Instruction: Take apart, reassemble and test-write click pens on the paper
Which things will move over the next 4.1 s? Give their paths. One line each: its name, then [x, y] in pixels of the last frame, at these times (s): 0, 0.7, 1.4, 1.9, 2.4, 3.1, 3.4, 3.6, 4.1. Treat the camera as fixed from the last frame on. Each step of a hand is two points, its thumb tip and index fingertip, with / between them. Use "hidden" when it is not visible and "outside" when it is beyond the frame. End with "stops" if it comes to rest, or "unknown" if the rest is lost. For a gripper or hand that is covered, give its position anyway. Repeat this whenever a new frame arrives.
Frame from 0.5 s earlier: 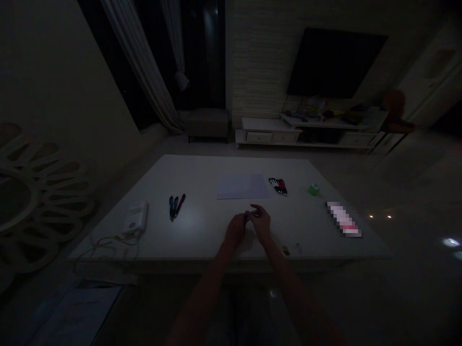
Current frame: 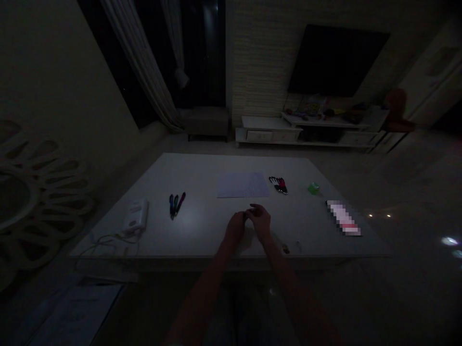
right hand: [247, 212]/[250, 205] [249, 212]/[251, 208] [250, 211]/[254, 215] [250, 209]/[253, 215] [250, 210]/[248, 208] [250, 212]/[249, 212] stops

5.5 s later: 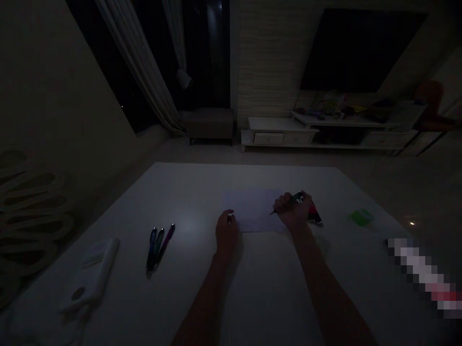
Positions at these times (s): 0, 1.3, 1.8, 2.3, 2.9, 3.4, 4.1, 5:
dark green click pen: [289, 204] [267, 198] [266, 197] [270, 191] [269, 188] [340, 206] [331, 218] [329, 215]
left hand: [232, 217]/[234, 211] [238, 221]/[240, 221] [238, 221]/[240, 221] [237, 220]/[238, 222] [237, 221]/[238, 219] [173, 298]/[170, 288] unknown
right hand: [304, 189]/[290, 201] [259, 210]/[259, 214] [259, 210]/[259, 216] [262, 206]/[259, 204] [265, 203]/[269, 193] [322, 207]/[327, 199] [322, 216]/[323, 207] unknown

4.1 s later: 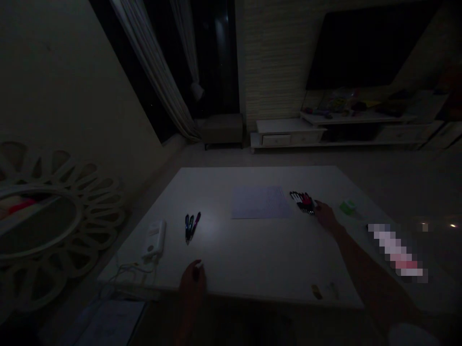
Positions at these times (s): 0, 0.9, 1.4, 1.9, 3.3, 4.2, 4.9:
green and black click pen: [191, 225] [191, 225] [192, 225] [197, 218] [256, 239] stops

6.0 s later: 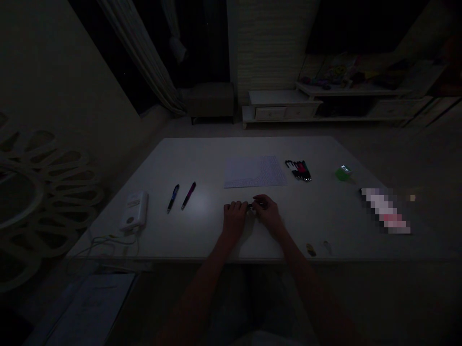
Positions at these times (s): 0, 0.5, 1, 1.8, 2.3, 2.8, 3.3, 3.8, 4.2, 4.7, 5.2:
green and black click pen: [248, 206] [248, 206] [245, 205] [245, 206] [245, 206] [230, 206] [230, 205] [232, 206] [229, 207] [236, 208] [246, 210]
black pen front section: hidden hidden [251, 204] [253, 206] [255, 205] [263, 203] stops
thin pen ink refill: hidden hidden hidden hidden hidden [248, 204] [247, 203] [250, 208] [247, 204] [258, 211] [260, 208]
left hand: [247, 210]/[247, 207] [248, 210]/[249, 205] [243, 207]/[244, 205] [242, 211]/[247, 206] [245, 210]/[247, 207] [236, 209]/[242, 207] [236, 209]/[241, 206] [239, 211]/[244, 208] [237, 209]/[241, 207] [242, 212]/[247, 211] [251, 217]/[255, 211]
right hand: [254, 203]/[254, 201] [254, 205]/[255, 201] [254, 204]/[255, 203] [257, 204]/[258, 203] [256, 206]/[260, 202] [269, 205]/[271, 201] [266, 201]/[266, 197] [260, 209]/[258, 207] [266, 208]/[265, 205] [269, 213]/[268, 212] [280, 213]/[278, 207]

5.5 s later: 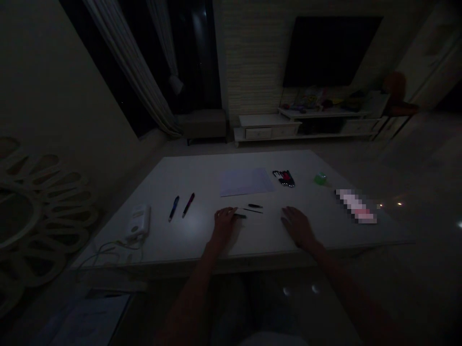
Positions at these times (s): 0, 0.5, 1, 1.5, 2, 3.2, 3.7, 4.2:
green and black click pen: [238, 216] [237, 213] [237, 213] [239, 211] [238, 210] [236, 211] [233, 208] [237, 211]
thin pen ink refill: [253, 210] [253, 210] [253, 210] [251, 212] [252, 212] [247, 209] [242, 204] [248, 209]
left hand: [234, 218]/[236, 209] [209, 221]/[212, 214] [225, 218]/[226, 209] [241, 214]/[242, 212] [238, 211]/[240, 209] [241, 215]/[244, 213] [235, 211]/[239, 208] [241, 216]/[245, 212]
right hand: [285, 219]/[284, 210] [296, 220]/[296, 209] [278, 215]/[278, 211] [258, 212]/[260, 212] [262, 213]/[261, 213] [256, 213]/[255, 208] [254, 208]/[254, 208] [259, 209]/[256, 208]

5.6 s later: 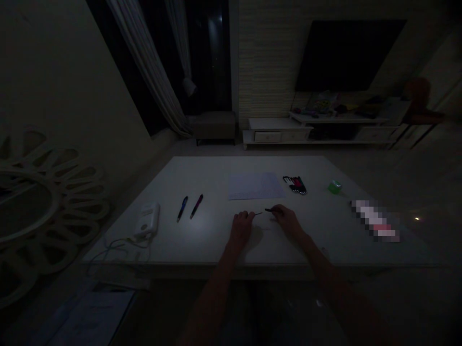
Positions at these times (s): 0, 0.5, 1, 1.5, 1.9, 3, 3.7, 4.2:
green and black click pen: [245, 215] [246, 216] [246, 215] [251, 218] [252, 218] [256, 219] stops
black pen front section: [269, 210] [270, 213] [271, 211] [261, 216] [260, 217] hidden hidden hidden
right hand: [273, 212]/[270, 210] [269, 215]/[265, 213] [276, 213]/[272, 211] [263, 217]/[261, 215] [263, 215]/[263, 219] [262, 214]/[265, 223] stops

